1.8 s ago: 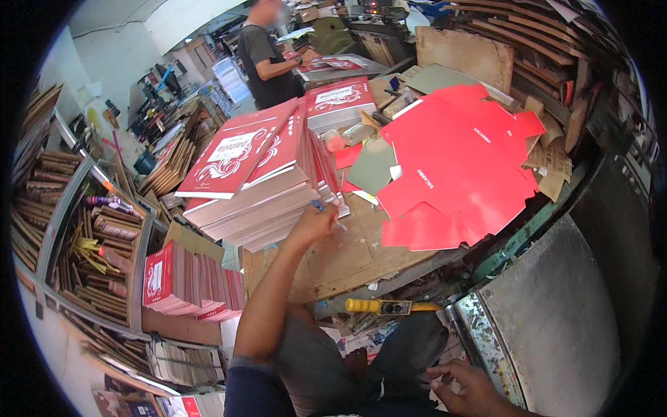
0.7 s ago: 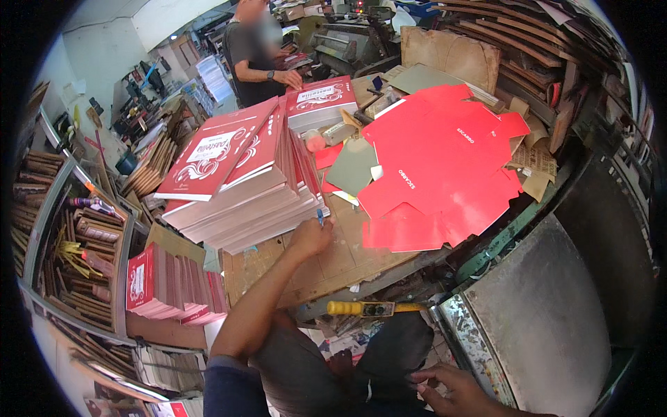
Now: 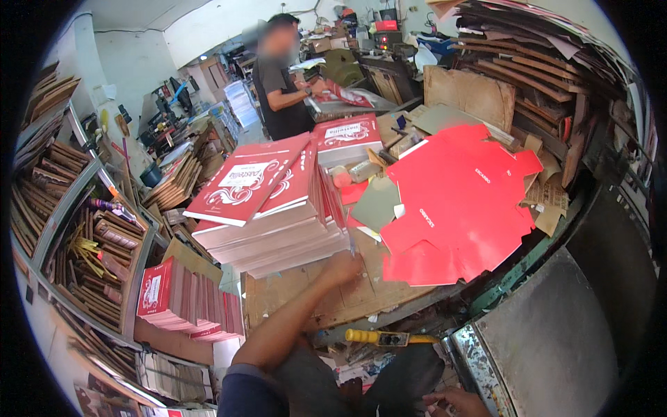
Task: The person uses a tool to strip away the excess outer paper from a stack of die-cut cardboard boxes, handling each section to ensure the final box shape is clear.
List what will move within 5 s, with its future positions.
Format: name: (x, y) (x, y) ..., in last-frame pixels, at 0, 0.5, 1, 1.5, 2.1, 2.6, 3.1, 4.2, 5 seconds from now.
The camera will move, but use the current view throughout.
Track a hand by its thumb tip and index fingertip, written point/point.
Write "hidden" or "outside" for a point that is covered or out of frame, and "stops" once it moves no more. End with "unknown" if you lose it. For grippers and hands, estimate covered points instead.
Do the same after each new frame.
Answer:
blue and white striped pen: (352, 250) (350, 248) (353, 250) (352, 247) (412, 310) (419, 344) (425, 382) (438, 372) (380, 389)
left hand: (363, 254)/(351, 265) (359, 254)/(347, 262) (362, 260)/(349, 261) (358, 256)/(346, 263) (404, 310)/(403, 308) (419, 396)/(414, 387) (422, 387)/(414, 374) (422, 374)/(416, 361) (366, 376)/(395, 374)
right hand: (437, 407)/(430, 397) (435, 405)/(430, 396) (434, 406)/(429, 398) (434, 405)/(430, 396) (435, 403)/(435, 386) (438, 402)/(440, 389) (442, 400)/(440, 398) (456, 390)/(448, 390) (448, 395)/(440, 393)

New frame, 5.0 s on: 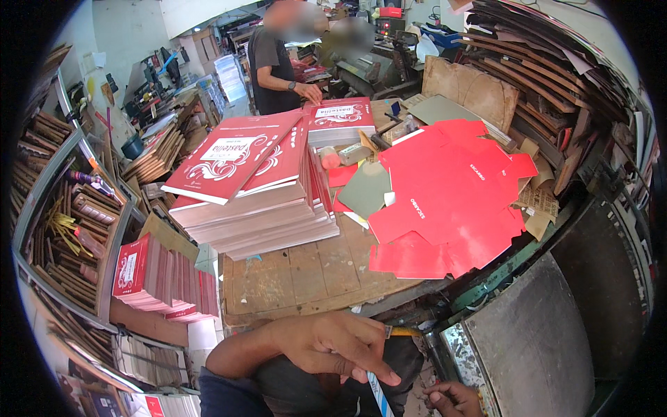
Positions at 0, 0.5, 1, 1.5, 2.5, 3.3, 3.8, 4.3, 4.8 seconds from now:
blue and white striped pen: (378, 394) (376, 394) (384, 387) (373, 387) hidden (372, 359) (382, 384) (381, 402) (427, 404)
left hand: (363, 380)/(394, 378) (359, 375)/(390, 381) (366, 367)/(393, 372) (361, 382)/(389, 381) outside/(389, 408) (384, 332)/(403, 304) (387, 384)/(410, 352) (381, 389)/(401, 377) (408, 402)/(412, 388)
right hand: (436, 395)/(428, 392) (434, 396)/(426, 393) (433, 397)/(425, 393) (433, 397)/(426, 394) (436, 397)/(429, 393) (433, 398)/(428, 393) (429, 398)/(425, 394) (430, 398)/(426, 392) (421, 410)/(420, 401)

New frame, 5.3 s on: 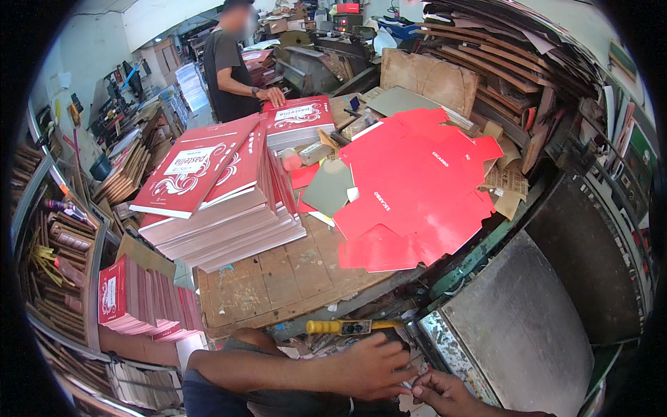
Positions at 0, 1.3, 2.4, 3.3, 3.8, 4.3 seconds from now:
blue and white striped pen: (406, 386) (375, 385) (372, 386) hidden hidden (417, 362)
red die-cut box sheet: (414, 179) (423, 180) (391, 158) stops
left hand: (403, 387)/(414, 367) (371, 184)/(364, 182) (337, 184)/(333, 184) stops
right hand: (417, 390)/(414, 395) (399, 400)/(404, 396) (396, 402)/(398, 397) (397, 402)/(398, 399) (406, 401)/(408, 395) (425, 384)/(432, 376)

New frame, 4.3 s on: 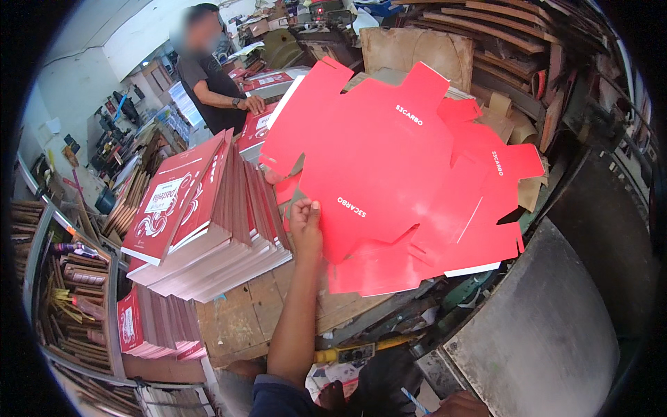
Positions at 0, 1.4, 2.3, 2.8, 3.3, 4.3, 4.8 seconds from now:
red die-cut box sheet: (375, 161) (379, 164) (385, 179) (387, 179) (385, 181) (381, 178) (361, 170)
left hand: (316, 202)/(311, 201) (318, 201)/(312, 198) (344, 215)/(316, 195) (349, 203)/(312, 190) (339, 196)/(331, 197) (330, 195)/(321, 191) (312, 197)/(306, 193)

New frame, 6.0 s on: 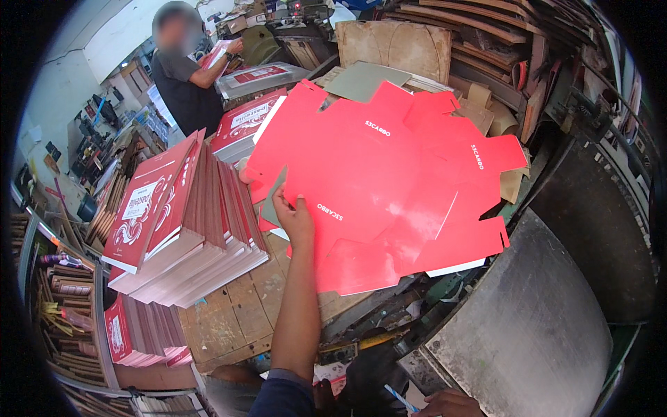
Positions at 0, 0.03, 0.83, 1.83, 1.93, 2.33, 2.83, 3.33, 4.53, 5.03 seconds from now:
red die-cut box sheet: (351, 169) (351, 169) (366, 174) (371, 178) stops
left hand: (299, 196)/(283, 184) (299, 196)/(284, 183) (316, 196)/(298, 181) (330, 201)/(313, 184) stops

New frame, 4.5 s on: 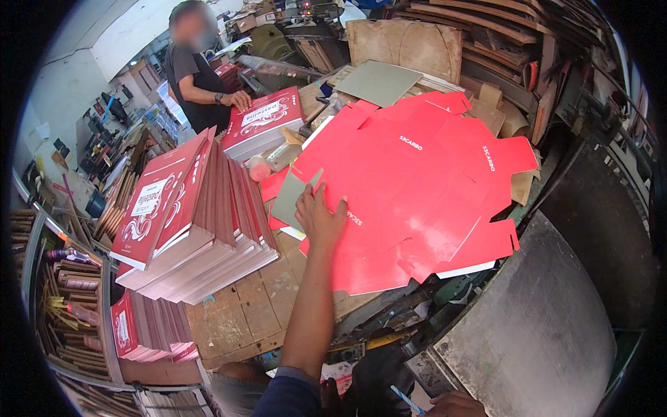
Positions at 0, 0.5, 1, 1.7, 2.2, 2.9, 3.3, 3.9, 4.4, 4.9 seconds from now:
blue and white striped pen: (407, 400) (408, 399) (398, 407) (393, 408) (362, 380) (358, 359) (358, 367) (339, 366) (348, 371) (347, 370)
right hand: outside outside outside outside (361, 385)/(363, 375) (368, 365)/(368, 354) (371, 382)/(371, 370) (360, 400)/(364, 388) (352, 380)/(361, 366) (352, 379)/(359, 367)

